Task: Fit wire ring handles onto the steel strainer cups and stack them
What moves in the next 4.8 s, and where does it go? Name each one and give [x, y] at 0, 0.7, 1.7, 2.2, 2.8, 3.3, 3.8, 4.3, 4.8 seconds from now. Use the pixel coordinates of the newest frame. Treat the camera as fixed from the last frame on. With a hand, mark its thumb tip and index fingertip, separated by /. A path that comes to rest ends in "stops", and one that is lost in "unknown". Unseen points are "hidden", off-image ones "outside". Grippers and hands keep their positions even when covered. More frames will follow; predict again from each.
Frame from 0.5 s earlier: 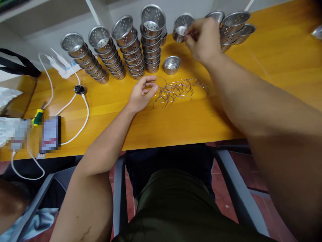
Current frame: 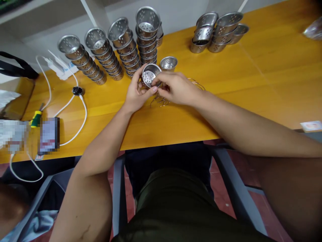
perforated steel strainer cup: [151, 75] [156, 85] [151, 78] [171, 57] [167, 62] stops
perforated steel strainer cup: [207, 20] [207, 20] [207, 20] [207, 20] [207, 20] [207, 20] [207, 20] [206, 31] [206, 32]
perforated steel strainer cup: [203, 34] [203, 34] [203, 34] [203, 34] [203, 34] [203, 34] [203, 34] [197, 46] [199, 46]
perforated steel strainer cup: [199, 46] [199, 46] [199, 46] [199, 46] [199, 46] [199, 46] [197, 46] [198, 54] [198, 54]
left hand: [156, 86]/[148, 65] [163, 99]/[155, 76] [150, 90]/[145, 72] [150, 88]/[149, 76] [149, 87]/[148, 76] [149, 88]/[148, 76] [151, 88]/[150, 77] [151, 88]/[151, 80] [151, 88]/[151, 80]
right hand: [151, 96]/[149, 89] [149, 79]/[152, 77] [153, 91]/[153, 78] [163, 65]/[164, 69] [166, 72]/[163, 71] [198, 54]/[196, 45] [192, 59]/[191, 50] [205, 42]/[205, 27] [194, 56]/[200, 40]

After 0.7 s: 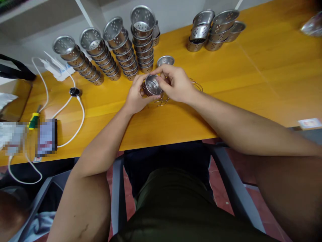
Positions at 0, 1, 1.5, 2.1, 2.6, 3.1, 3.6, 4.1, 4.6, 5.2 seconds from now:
perforated steel strainer cup: [152, 85] [147, 78] [167, 57] [165, 62] stops
perforated steel strainer cup: [203, 18] [203, 18] [203, 18] [203, 18] [203, 18] [203, 18] [202, 30] [203, 31] [145, 76] [147, 82]
perforated steel strainer cup: [200, 32] [200, 32] [200, 32] [200, 32] [200, 32] [200, 32] [194, 45] [195, 45] [142, 88] [144, 92]
perforated steel strainer cup: [195, 45] [195, 45] [195, 45] [195, 45] [195, 45] [192, 45] [194, 53] stops
left hand: [160, 99]/[152, 76] [148, 90]/[142, 72] [147, 88]/[146, 76] [147, 87]/[145, 76] [147, 88]/[146, 76] [148, 88]/[147, 77] [148, 88]/[148, 80] [148, 88]/[149, 80] [153, 90]/[142, 64] [155, 101]/[149, 73]
right hand: [146, 79]/[149, 77] [150, 91]/[150, 78] [160, 65]/[161, 68] [163, 72]/[160, 70] [195, 53]/[193, 44] [189, 58]/[188, 49] [201, 41]/[201, 26] [191, 55]/[196, 39] [151, 98]/[146, 89] [154, 99]/[151, 92]

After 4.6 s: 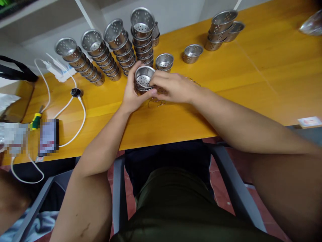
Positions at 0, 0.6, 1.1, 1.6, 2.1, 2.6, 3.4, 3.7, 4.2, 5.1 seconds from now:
perforated steel strainer cup: [145, 77] [147, 82] [148, 86] [151, 87] [143, 81] [150, 75] [163, 54] [168, 50] [168, 50] [163, 56]
left hand: [153, 90]/[142, 65] [155, 101]/[149, 74] [155, 105]/[152, 76] [154, 104]/[151, 77] [149, 93]/[142, 73] [150, 95]/[144, 74] [152, 97]/[144, 75] [152, 98]/[145, 75] [152, 98]/[145, 76] [151, 99]/[140, 72]
right hand: [151, 98]/[146, 89] [154, 99]/[151, 92] [150, 98]/[156, 93] [159, 82]/[165, 82] [156, 95]/[160, 90] [151, 87]/[153, 83] [155, 70]/[154, 68] [160, 65]/[158, 65] [159, 65]/[159, 66] [155, 69]/[157, 67]

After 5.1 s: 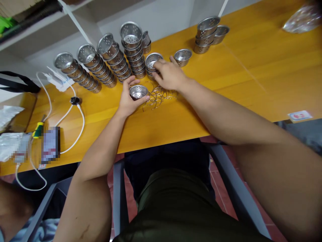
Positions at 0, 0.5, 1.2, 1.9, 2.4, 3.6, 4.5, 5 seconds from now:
perforated steel strainer cup: [139, 93] [137, 92] [138, 90] [131, 85] [155, 44] [156, 54] stops
perforated steel strainer cup: [182, 58] [182, 58] [182, 58] [182, 58] [182, 58] [182, 58] [148, 59] [137, 84]
left hand: [147, 102]/[134, 77] [147, 106]/[135, 78] [148, 103]/[140, 79] [138, 94]/[123, 73] [138, 94]/[131, 74] [141, 95]/[137, 79] stops
right hand: [149, 74]/[151, 72] [146, 99]/[143, 102] [137, 96]/[142, 93] [144, 96]/[146, 89] [153, 63]/[149, 67] [157, 62]/[155, 45] [148, 73]/[147, 74] [141, 98]/[145, 90]

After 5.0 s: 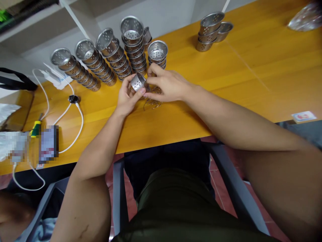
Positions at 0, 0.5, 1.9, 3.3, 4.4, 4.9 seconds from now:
perforated steel strainer cup: [138, 83] [141, 83] [139, 79] [158, 46] stops
left hand: [140, 94]/[136, 76] [142, 96]/[138, 79] [137, 89]/[133, 75] [145, 93]/[143, 83] [146, 93]/[144, 85] [146, 94]/[146, 88]
right hand: [142, 97]/[146, 89] [140, 87]/[137, 74] [143, 92]/[140, 83] [155, 66]/[155, 62] [179, 16]/[173, 10] [153, 54]/[147, 25]

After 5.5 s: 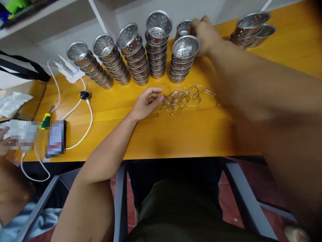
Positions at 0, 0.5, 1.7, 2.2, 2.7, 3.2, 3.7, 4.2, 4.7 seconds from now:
perforated steel strainer cup: hidden hidden [164, 93] [165, 95] [154, 82] [169, 68] [186, 40] stops
left hand: [163, 99]/[163, 92] [163, 100]/[159, 82] [165, 109]/[160, 79] [167, 111]/[164, 83] [157, 97]/[152, 78] [156, 99]/[158, 81] [163, 106]/[152, 78] [163, 107]/[153, 78] [165, 106]/[155, 82]

